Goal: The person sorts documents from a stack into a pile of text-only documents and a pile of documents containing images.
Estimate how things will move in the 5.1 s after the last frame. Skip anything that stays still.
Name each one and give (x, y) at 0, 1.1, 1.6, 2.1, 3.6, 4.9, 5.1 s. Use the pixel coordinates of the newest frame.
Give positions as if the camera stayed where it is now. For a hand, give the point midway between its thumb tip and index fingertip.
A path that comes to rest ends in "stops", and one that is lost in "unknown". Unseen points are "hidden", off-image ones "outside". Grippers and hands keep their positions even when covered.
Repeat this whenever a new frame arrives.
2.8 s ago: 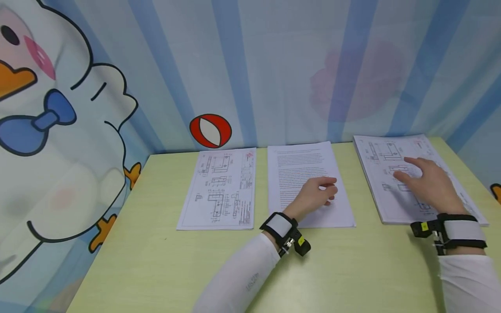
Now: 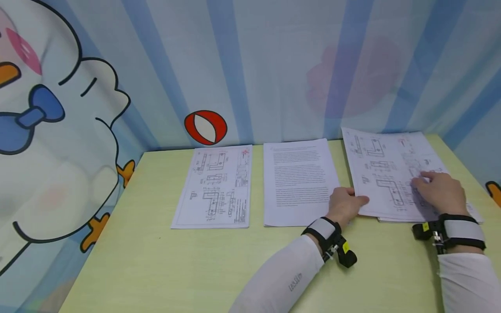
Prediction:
sheet with full-page technical drawing: (399, 173) (367, 171) (341, 158) (305, 152) (216, 184) stops
plain text sheet: hidden (398, 157) (390, 175) stops
left hand: (357, 193) (330, 185) (303, 180) (266, 177) (186, 198) (186, 191) (198, 184)
right hand: (406, 177) (376, 174) (364, 161) (325, 161) (243, 188) (249, 188) (257, 181)

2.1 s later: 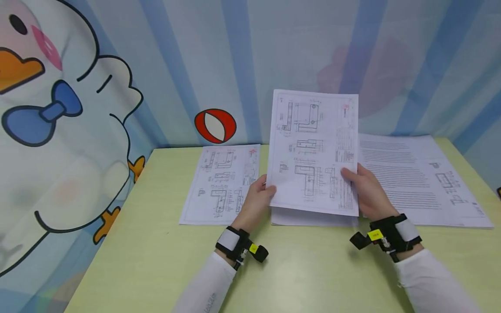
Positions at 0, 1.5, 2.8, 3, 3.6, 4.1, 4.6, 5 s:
sheet with full-page technical drawing: (314, 152) (224, 182) stops
left hand: (274, 177) (194, 194) (194, 188) (207, 181) (263, 170) (302, 173) (334, 183) (348, 187)
right hand: (333, 161) (251, 186) (257, 186) (265, 180) (307, 164) (351, 161) (390, 163) (406, 169)

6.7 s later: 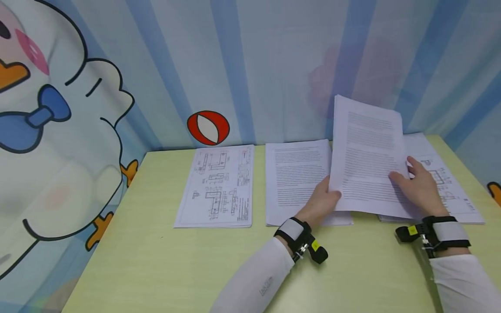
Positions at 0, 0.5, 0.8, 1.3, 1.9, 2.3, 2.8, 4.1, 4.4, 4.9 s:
plain text sheet: (371, 158) (343, 152) (322, 157) (307, 172) (305, 181) stops
left hand: (335, 182) (308, 178) (289, 182) (271, 190) (268, 196) (269, 196) (269, 187) (344, 189) (357, 195) (364, 197)
right hand: (390, 162) (363, 165) (347, 165) (332, 172) (332, 178) (334, 182) (338, 181) (390, 163) (402, 166) (415, 174)

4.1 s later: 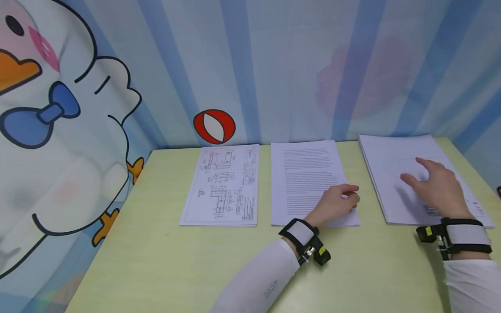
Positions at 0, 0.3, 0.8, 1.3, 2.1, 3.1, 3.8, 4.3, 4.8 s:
sheet with small technical drawing: (420, 178) (420, 178) (420, 178) (420, 178) (405, 177) (365, 154) (300, 150) (259, 150) (236, 166)
left hand: (351, 190) (364, 197) (371, 199) (374, 200) (366, 197) (325, 181) (267, 181) (227, 176) (202, 183)
right hand: (398, 165) (410, 168) (423, 177) (428, 181) (413, 180) (380, 163) (322, 168) (284, 172) (263, 180)

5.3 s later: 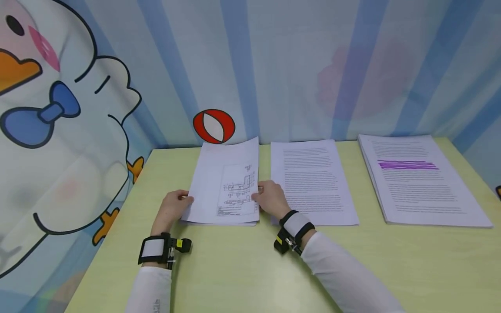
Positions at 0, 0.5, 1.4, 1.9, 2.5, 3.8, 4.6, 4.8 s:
left hand: (195, 192) (193, 195) (200, 180) (252, 169) (312, 169) (373, 197) (370, 194) (370, 193)
right hand: (253, 188) (253, 193) (256, 187) (294, 170) (351, 162) (429, 177) stops

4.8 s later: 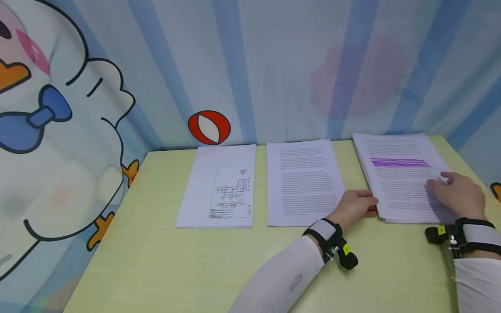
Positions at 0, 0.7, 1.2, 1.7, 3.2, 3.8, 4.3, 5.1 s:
text sheet with purple highlighting: (409, 176) (394, 174) (373, 169) (341, 167) (308, 180) stops
left hand: (367, 193) (359, 191) (337, 181) (304, 175) (270, 197) (271, 185) (299, 176) (353, 187)
right hand: (426, 177) (410, 172) (398, 163) (359, 167) (335, 178) (337, 176) (351, 167) (388, 162)

